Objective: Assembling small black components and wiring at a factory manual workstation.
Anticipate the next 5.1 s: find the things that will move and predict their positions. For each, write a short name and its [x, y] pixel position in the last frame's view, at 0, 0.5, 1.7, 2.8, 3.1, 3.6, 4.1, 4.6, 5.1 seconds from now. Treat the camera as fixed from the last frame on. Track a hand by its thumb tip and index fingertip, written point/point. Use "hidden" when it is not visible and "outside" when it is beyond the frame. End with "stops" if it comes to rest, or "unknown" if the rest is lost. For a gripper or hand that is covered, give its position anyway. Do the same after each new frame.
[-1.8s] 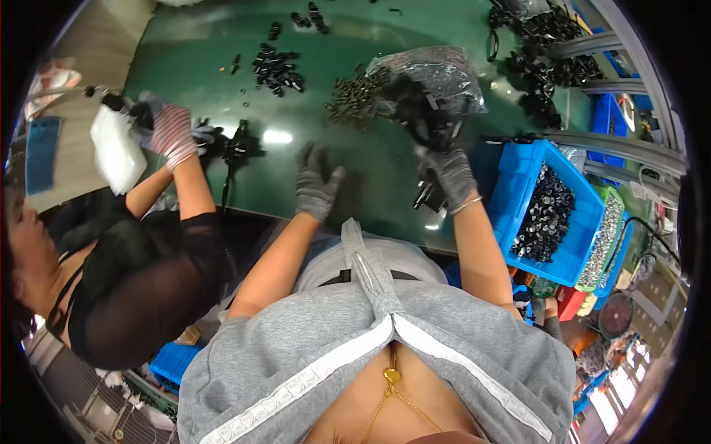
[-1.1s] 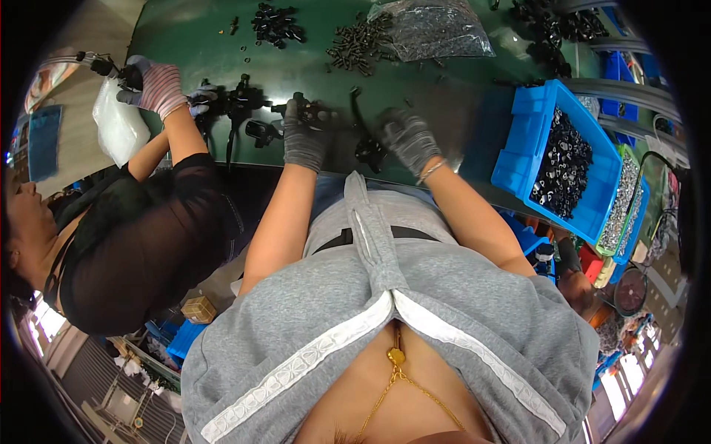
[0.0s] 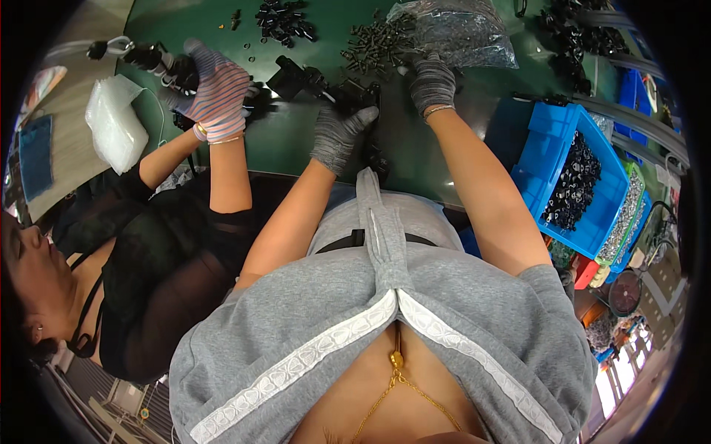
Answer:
black brake lever assembly: [351, 97] [357, 104] [374, 122] [362, 132] [369, 126] [363, 122] outside outside hidden
black brake lever assembly: [293, 80] [315, 72] [362, 74] [356, 92] [355, 85] [328, 62] [318, 92] [330, 108] [327, 113]
small dark bolt: hidden [406, 110] [411, 136] [395, 137] [393, 127] hidden hidden hidden hidden
left hand: [378, 111]/[361, 85] [386, 128]/[362, 90] [387, 150]/[363, 114] [377, 161]/[365, 131] [381, 154]/[373, 137] [334, 107]/[332, 101] [317, 134]/[307, 125] [298, 153]/[289, 144] [315, 152]/[311, 146]
right hand: [407, 68]/[410, 55] [419, 116]/[416, 100] [419, 136]/[426, 134] [403, 139]/[397, 125] [388, 146]/[386, 132] [390, 86]/[389, 82] outside [241, 21]/[232, 18] [313, 29]/[313, 20]

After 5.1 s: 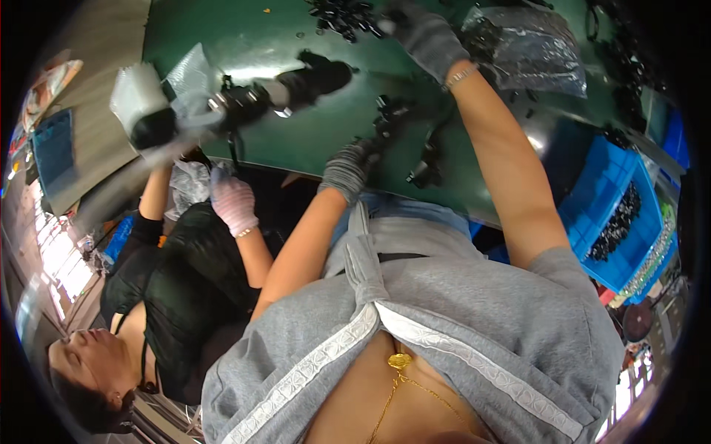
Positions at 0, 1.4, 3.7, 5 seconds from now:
black brake lever assembly: [389, 115] [409, 144] [362, 125] [362, 125]
black brake lever assembly: [427, 168] [427, 168] [412, 160] [437, 208]
left hand: [374, 157]/[370, 150] [422, 164]/[416, 132] [419, 177]/[406, 150] [426, 227]/[425, 194]
right hand: [385, 26]/[384, 15] [445, 137]/[443, 124] [417, 58]/[421, 46] [479, 222]/[479, 202]

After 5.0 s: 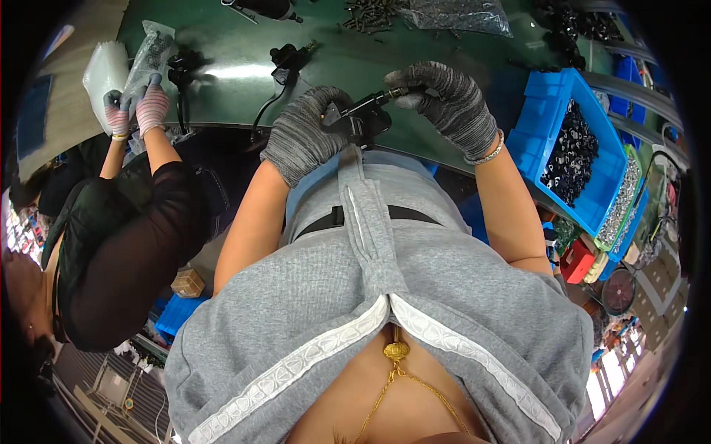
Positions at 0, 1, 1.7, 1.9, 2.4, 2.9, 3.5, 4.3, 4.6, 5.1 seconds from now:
black brake lever assembly: [360, 118] [362, 123] [369, 132] [371, 134] [368, 136] [364, 136] [341, 144] [373, 137] [357, 132] [394, 139]
small dark bolt: [397, 92] [399, 99] [415, 114] [419, 113] [413, 113] [410, 116] [415, 116] [420, 116] stops
left hand: [350, 136]/[345, 103] [355, 143]/[345, 106] [358, 145]/[353, 116] [358, 150]/[356, 117] [365, 150]/[356, 120] [362, 150]/[354, 119] [342, 150]/[337, 130] [375, 156]/[373, 127] [352, 140]/[349, 121] [379, 148]/[373, 121]
right hand: [399, 106]/[392, 81] [401, 113]/[400, 97] [419, 130]/[414, 103] [422, 129]/[419, 99] [414, 126]/[412, 105] [413, 128]/[408, 105] [387, 124]/[390, 113] [427, 127]/[420, 109] [405, 114]/[399, 107] [428, 105]/[421, 110]

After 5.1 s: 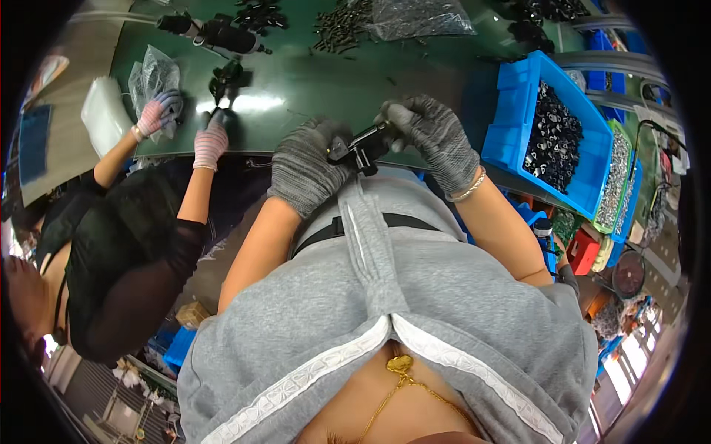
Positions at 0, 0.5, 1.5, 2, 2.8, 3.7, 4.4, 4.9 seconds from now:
black brake lever assembly: [364, 148] [355, 142] [346, 156] [351, 159] [339, 138] [367, 144] [376, 132] [365, 123]
small dark bolt: [382, 115] [383, 112] [369, 133] [374, 134] [363, 109] [398, 122] hidden hidden
left hand: [351, 158]/[342, 134] [345, 158]/[335, 132] [342, 169]/[331, 145] [342, 169]/[333, 145] [335, 157]/[324, 127] [363, 162]/[353, 130] [379, 154]/[368, 122] [367, 145]/[347, 109]
right hand: [388, 109]/[386, 116] [390, 112]/[375, 98] [370, 129]/[374, 122] [358, 125]/[375, 133] [362, 115]/[351, 103] [396, 127]/[391, 113] [404, 104]/[398, 95] [379, 86]/[387, 100]

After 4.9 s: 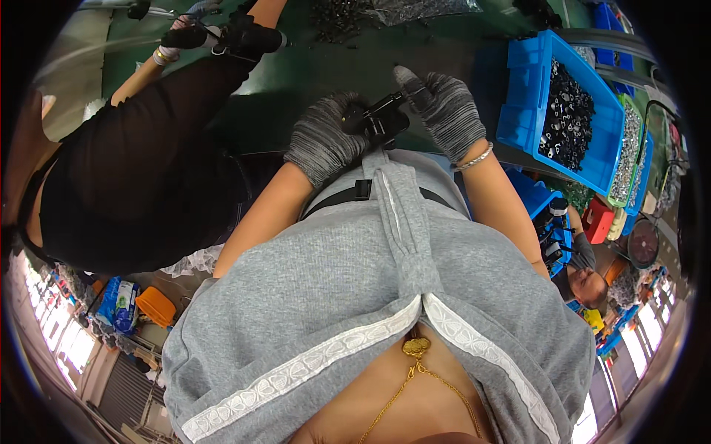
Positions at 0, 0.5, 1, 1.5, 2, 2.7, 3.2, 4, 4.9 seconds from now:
black brake lever assembly: [381, 118] [387, 109] [364, 108] [368, 106] [368, 111] [275, 78] hidden hidden [276, 78]
left hand: [386, 141]/[361, 104] [389, 138]/[378, 105] [363, 131]/[356, 105] [365, 129]/[352, 103] [362, 128]/[357, 110] [279, 87]/[267, 75] [294, 104]/[282, 84] [312, 34]/[295, 26] [221, 52]/[221, 62]
right hand: [394, 81]/[401, 93] [413, 77]/[397, 70] [393, 85]/[387, 78] [393, 92]/[394, 81] [387, 94]/[388, 85] [427, 33]/[433, 28] [450, 36]/[456, 36] [444, 54]/[449, 47] [444, 53]/[446, 47]

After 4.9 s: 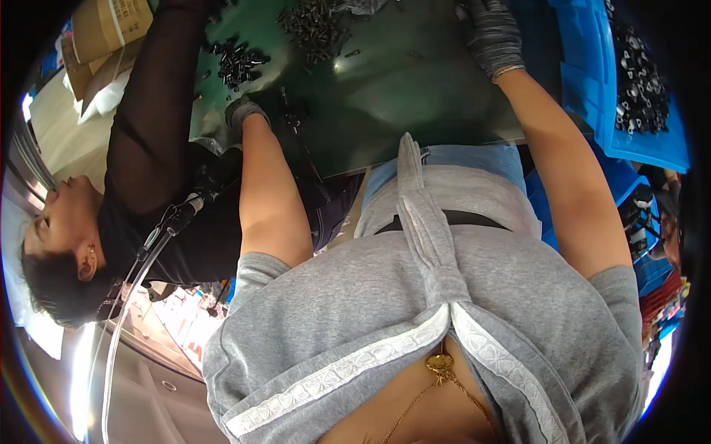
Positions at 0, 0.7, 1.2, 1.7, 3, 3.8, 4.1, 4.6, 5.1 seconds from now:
black brake lever assembly: hidden hidden hidden hidden hidden [261, 281] [283, 297] [306, 280] [310, 270]
small dark bolt: hidden [371, 92] [386, 118] [412, 122] hidden hidden hidden [357, 196] [367, 179]
left hand: [245, 91]/[251, 98] [343, 97]/[349, 84] [361, 121]/[380, 108] [407, 118]/[411, 116] [363, 102]/[373, 95] [350, 136]/[366, 91] [359, 160]/[376, 136] [411, 175]/[394, 142] [415, 166]/[387, 136]
right hand: [464, 12]/[464, 3] [377, 103]/[368, 80] [390, 132]/[387, 108] [414, 135]/[412, 113] unknown

